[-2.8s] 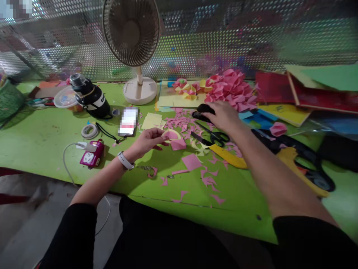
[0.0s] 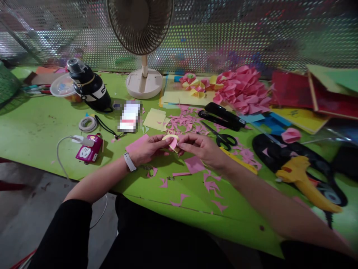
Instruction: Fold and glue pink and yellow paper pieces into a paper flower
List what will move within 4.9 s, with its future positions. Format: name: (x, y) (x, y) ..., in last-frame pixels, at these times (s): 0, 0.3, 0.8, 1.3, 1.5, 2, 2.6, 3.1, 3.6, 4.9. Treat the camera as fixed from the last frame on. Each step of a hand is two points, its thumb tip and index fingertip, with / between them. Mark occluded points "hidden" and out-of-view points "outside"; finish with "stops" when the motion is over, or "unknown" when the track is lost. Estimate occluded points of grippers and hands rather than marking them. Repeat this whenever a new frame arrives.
pink and yellow folded paper flower: (172, 142) (173, 142) (174, 143) (173, 144) (174, 143) (174, 144) (173, 144) (174, 145) (174, 145) (176, 153)
left hand: (173, 141)/(173, 143) (173, 142)/(174, 143) (174, 142)/(174, 145) (173, 143)/(174, 144) (173, 143)/(175, 144) (174, 144)/(174, 145) (173, 143)/(173, 145) (172, 144)/(174, 145) (173, 143)/(174, 146) (181, 158)/(182, 142)
right hand: (177, 146)/(176, 148) (177, 146)/(176, 149) (177, 147)/(177, 150) (178, 146)/(176, 150) (179, 146)/(178, 150) (178, 147)/(176, 150) (178, 147)/(177, 151) (178, 147)/(177, 152) (178, 148)/(177, 152) (177, 156)/(167, 145)

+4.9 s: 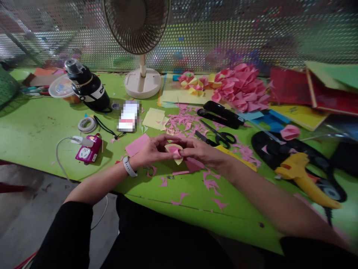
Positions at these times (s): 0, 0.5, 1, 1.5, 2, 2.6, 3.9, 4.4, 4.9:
pink and yellow folded paper flower: (175, 152) (176, 155) (174, 139) (173, 139) (172, 142) (173, 143) (175, 139) (172, 132) (173, 133)
left hand: (180, 157)/(181, 141) (180, 162)/(181, 139) (174, 146)/(174, 130) (170, 140)/(173, 134) (171, 142)/(173, 137) (171, 143)/(174, 137) (170, 147)/(178, 134) (166, 134)/(168, 128) (167, 136)/(169, 133)
right hand: (176, 155)/(166, 144) (178, 151)/(179, 153) (177, 144)/(177, 145) (180, 142)/(180, 131) (178, 144)/(179, 143) (177, 146)/(177, 142) (177, 145)/(170, 135) (189, 134)/(181, 122) (182, 138)/(176, 128)

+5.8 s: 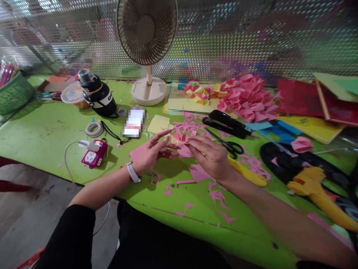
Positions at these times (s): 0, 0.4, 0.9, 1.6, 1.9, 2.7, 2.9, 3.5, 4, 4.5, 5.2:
pink and yellow folded paper flower: (181, 138) (180, 139) (180, 138) (178, 145) (177, 144) (179, 148) (180, 149) (181, 150) (183, 151) (177, 153) (179, 145)
left hand: (170, 139)/(174, 133) (168, 139)/(175, 136) (168, 140)/(174, 137) (173, 145)/(176, 143) (173, 145)/(176, 143) (177, 148)/(180, 145) (175, 149)/(182, 144) (171, 150)/(178, 145) (172, 153)/(177, 147) (172, 161)/(177, 154) (173, 148)/(173, 150)
right hand: (188, 147)/(181, 143) (188, 148)/(181, 143) (188, 148)/(181, 144) (191, 146)/(186, 132) (185, 149)/(180, 138) (184, 149)/(178, 140) (186, 149)/(179, 141) (186, 150)/(178, 145) (183, 152)/(177, 148) (177, 160)/(170, 155) (183, 150)/(179, 150)

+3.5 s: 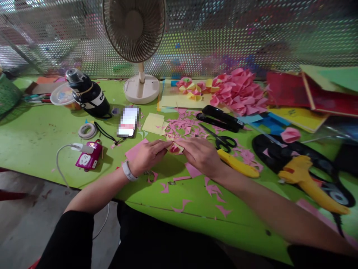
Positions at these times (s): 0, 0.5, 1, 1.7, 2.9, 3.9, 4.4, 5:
pink and yellow folded paper flower: (176, 148) (178, 148) (172, 151) (174, 143) (173, 146) (174, 143) (172, 141) (172, 145)
narrow pink paper strip: (182, 179) (182, 179) (182, 179) (182, 179) (182, 179) (182, 179) (183, 179) (177, 149)
left hand: (166, 148)/(173, 143) (167, 151)/(172, 145) (168, 159)/(172, 152) (168, 146)/(168, 148) (167, 146)/(171, 143) (169, 147)/(166, 150) (168, 146)/(164, 152) (173, 144)/(167, 153)
right hand: (181, 147)/(173, 143) (178, 150)/(172, 146) (173, 158)/(165, 153) (178, 147)/(174, 148) (178, 147)/(175, 144) (174, 145)/(177, 147) (190, 177)/(192, 177) (178, 153)/(179, 154)

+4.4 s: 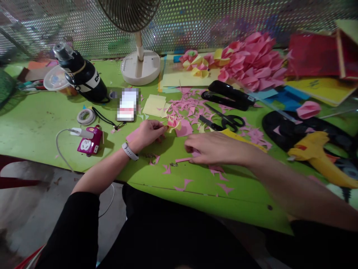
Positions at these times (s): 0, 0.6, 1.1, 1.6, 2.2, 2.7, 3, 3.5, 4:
pink and yellow folded paper flower: (173, 123) (173, 126) (175, 124) (174, 122) (171, 127) (166, 125) (168, 125) (171, 126) (171, 126)
narrow pink paper strip: (184, 160) (178, 128) (183, 128) (184, 129) (164, 117) (158, 111) (162, 113) (167, 117) (166, 118)
thin wire tie: hidden hidden hidden hidden (178, 86) (177, 86) (171, 120) (174, 122) (173, 123)
left hand: (168, 128)/(165, 135) (174, 123)/(168, 135) (182, 139)/(178, 143) (184, 139)/(180, 142) (171, 124)/(173, 128) (164, 118)/(168, 117) (167, 120)/(170, 120) (170, 125)/(172, 122) (172, 126)/(175, 122)
right hand: (192, 158)/(194, 157) (179, 134)/(181, 135) (183, 133)/(185, 136) (183, 129)/(186, 136) (177, 87)/(182, 82) (181, 87)/(180, 87) (174, 124)/(171, 124) (172, 124)/(176, 128) (172, 127)/(172, 129)

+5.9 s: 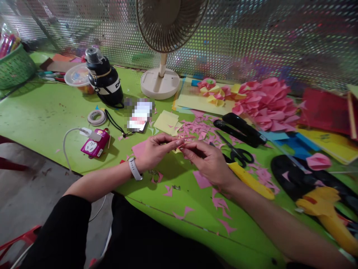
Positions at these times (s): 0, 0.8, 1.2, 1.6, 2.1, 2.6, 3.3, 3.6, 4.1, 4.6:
left hand: (184, 143)/(180, 143) (184, 146)/(185, 144) (183, 147)/(180, 147) (183, 146)/(180, 145) (183, 146)/(181, 144) (183, 146)/(180, 145) (184, 147)/(182, 144) (183, 141)/(176, 144) (181, 144)/(176, 147) (185, 146)/(177, 153)
right hand: (182, 151)/(179, 150) (182, 152)/(179, 151) (180, 154)/(177, 153) (181, 152)/(175, 150) (181, 152)/(176, 149) (182, 151)/(177, 149) (182, 150)/(176, 150) (181, 152)/(175, 153) (188, 145)/(182, 138) (185, 156)/(183, 154)

